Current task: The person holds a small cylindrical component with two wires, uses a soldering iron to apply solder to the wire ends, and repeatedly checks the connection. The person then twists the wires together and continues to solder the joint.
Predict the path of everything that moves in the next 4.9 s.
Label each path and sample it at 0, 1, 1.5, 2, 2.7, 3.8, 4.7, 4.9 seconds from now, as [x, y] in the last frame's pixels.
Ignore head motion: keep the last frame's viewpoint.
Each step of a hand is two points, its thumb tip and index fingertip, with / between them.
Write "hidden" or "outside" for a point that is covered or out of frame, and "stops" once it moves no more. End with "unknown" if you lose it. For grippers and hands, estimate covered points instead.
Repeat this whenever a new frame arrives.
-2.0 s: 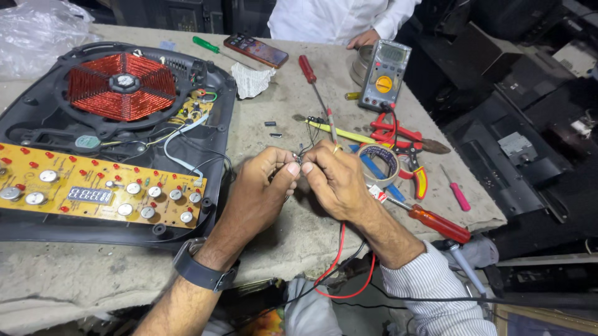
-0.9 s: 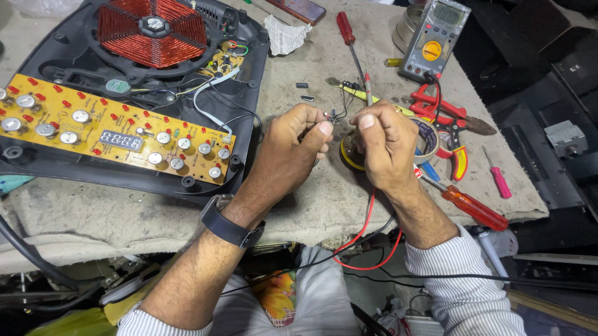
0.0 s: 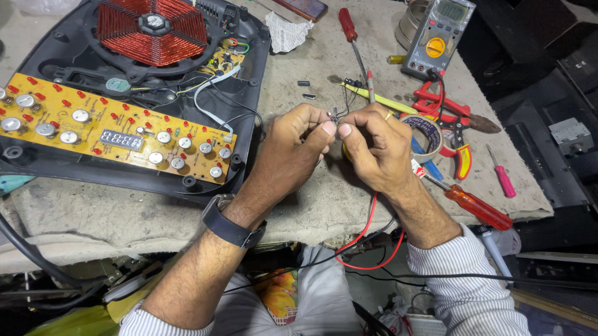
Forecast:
small component with two wires: [335, 117] [374, 127] [385, 122] [389, 124] [388, 118] [394, 117] stops
round yellow flux tin: [347, 151] [347, 151] [347, 151] [347, 151] [398, 141] [398, 132] stops
left hand: [330, 128]/[331, 127] [372, 134]/[368, 129] [385, 127]/[381, 124] [388, 129]/[386, 128] [389, 121]/[385, 118] [395, 118]/[391, 116] [396, 122]/[394, 119] [397, 122]/[395, 120]
right hand: [345, 129]/[349, 125] [380, 136]/[379, 134] [393, 129]/[391, 131] [428, 117]/[426, 117] [391, 156]/[419, 123] [391, 146]/[416, 121] stops

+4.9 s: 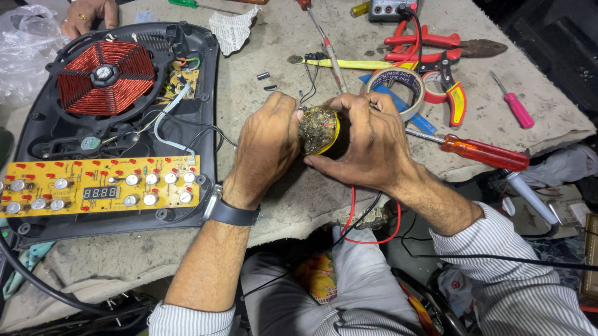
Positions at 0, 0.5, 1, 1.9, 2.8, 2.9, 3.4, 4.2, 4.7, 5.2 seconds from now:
small component with two wires: [301, 107] [298, 105] [298, 103] [280, 106] [253, 87] [250, 87] [231, 84] [230, 89] [232, 89] [243, 89]
round yellow flux tin: [319, 130] [314, 129] [314, 126] [291, 127] [286, 118] [283, 119] [286, 110] stops
small red and white box: [379, 146] [379, 146] [379, 146] [379, 146] [379, 146] [379, 146] [379, 146] [379, 146] [379, 146] [347, 124]
left hand: [300, 113]/[296, 108] [297, 112]/[292, 109] [299, 108]/[294, 106] [281, 112]/[275, 108] [250, 94]/[250, 92] [245, 92]/[245, 90] [227, 93]/[229, 89] [226, 96]/[228, 96] [229, 93]/[229, 92] [240, 95]/[241, 91]
right hand: [312, 162]/[335, 105] [308, 162]/[330, 107] [306, 157]/[330, 104] [280, 166]/[306, 104] [282, 152]/[300, 86] [277, 152]/[296, 84] [556, 99]/[411, 0] [519, 212]/[467, 205] [337, 146]/[342, 124] [336, 125]/[340, 120]

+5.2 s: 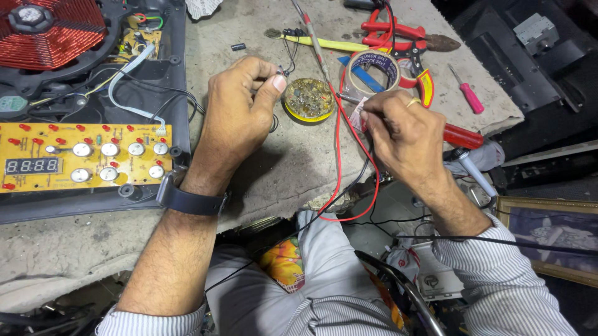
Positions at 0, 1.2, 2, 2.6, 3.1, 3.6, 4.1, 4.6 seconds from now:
small component with two wires: [282, 73] [287, 72] [295, 73] [299, 71] stops
soldering iron with pale blue handle: [467, 162] [467, 162] [463, 157] [461, 154] [543, 183] [468, 137] [467, 136] [462, 133]
small red and white box: [360, 116] [368, 112] [368, 103] stops
left hand: [280, 78]/[277, 75] [286, 78]/[283, 75] [292, 78]/[290, 78] [297, 79]/[293, 76] [299, 79]/[297, 79] [296, 76]/[294, 80] [297, 73]/[296, 77] [297, 72]/[294, 75]
right hand: [367, 115]/[373, 109] [389, 108]/[388, 100] [408, 122]/[416, 93] [480, 152]/[465, 150] [557, 182]/[541, 190] [487, 133]/[469, 141] [480, 134]/[469, 140] [474, 131]/[466, 137]

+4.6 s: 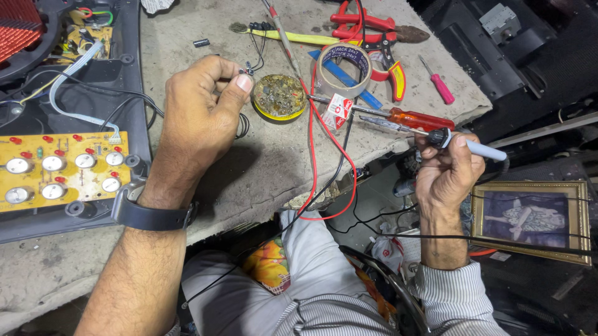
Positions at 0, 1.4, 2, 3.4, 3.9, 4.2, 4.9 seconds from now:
small component with two wires: [246, 72] [262, 71] stops
soldering iron with pale blue handle: [448, 139] [385, 92] [384, 92] [383, 91] [384, 92] [384, 92] [460, 115]
left hand: [245, 77]/[243, 80] [260, 81]/[257, 77] [263, 80]/[260, 77] [263, 79]/[261, 74] [263, 79]/[260, 76] [263, 80]/[261, 76] [262, 80]/[262, 82]
right hand: [463, 138]/[453, 145] [400, 98]/[395, 93] [397, 92]/[395, 89] [396, 93]/[393, 90] [397, 95]/[395, 91] [396, 95]/[393, 91] [478, 126]/[461, 122]

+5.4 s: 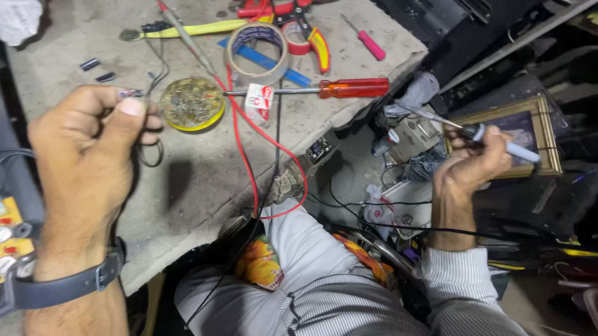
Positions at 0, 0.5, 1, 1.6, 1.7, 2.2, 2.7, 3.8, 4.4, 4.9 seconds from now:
small component with two wires: [132, 93] [133, 90] [149, 84] [154, 84] [154, 83] [160, 80] [161, 77] [164, 80] [158, 74] [150, 71]
soldering iron with pale blue handle: [481, 134] [395, 112] [377, 110] stops
left hand: [137, 101]/[145, 99] [135, 97]/[144, 101] [148, 93]/[152, 96] [154, 92]/[160, 93] [154, 92]/[159, 92] [161, 90]/[163, 90] [158, 86]/[156, 80] [161, 86]/[161, 82] [159, 81]/[160, 77] [154, 78]/[162, 80]
right hand: [497, 132]/[485, 137] [392, 101]/[386, 104] [275, 94]/[278, 85] [169, 95]/[164, 88] [170, 94]/[168, 88] [174, 89]/[177, 84] [178, 86]/[184, 82] [175, 84]/[186, 85] [184, 74]/[200, 84] [207, 45]/[214, 45]

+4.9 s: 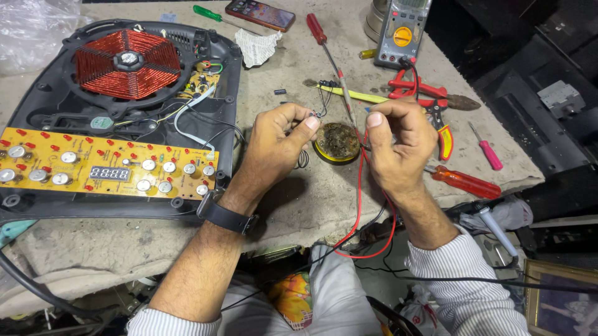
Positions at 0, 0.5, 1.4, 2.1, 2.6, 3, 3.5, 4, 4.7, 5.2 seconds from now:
small component with two wires: [316, 115] [315, 117] [315, 123] [316, 134] [318, 134] [321, 132] [322, 132] [323, 131] [328, 131] [329, 130]
soldering iron with pale blue handle: [490, 219] [490, 219] [558, 273] [482, 170] [415, 157] [409, 154] [408, 154] [407, 153] [418, 150] [411, 148]
left hand: [317, 121]/[318, 124] [314, 125]/[316, 128] [313, 129]/[307, 127] [316, 136]/[308, 136] [318, 138]/[309, 138] [320, 136]/[314, 137] [322, 136]/[314, 136] [323, 136]/[317, 135] [327, 134]/[322, 132] [328, 134]/[324, 130]
right hand: [377, 115]/[377, 116] [514, 241]/[467, 241] [587, 281]/[558, 271] [493, 180]/[495, 176] [405, 162]/[419, 164] [402, 160]/[415, 158] [403, 158]/[415, 159] [403, 155]/[414, 156] [421, 151]/[428, 154] [417, 145]/[422, 149]

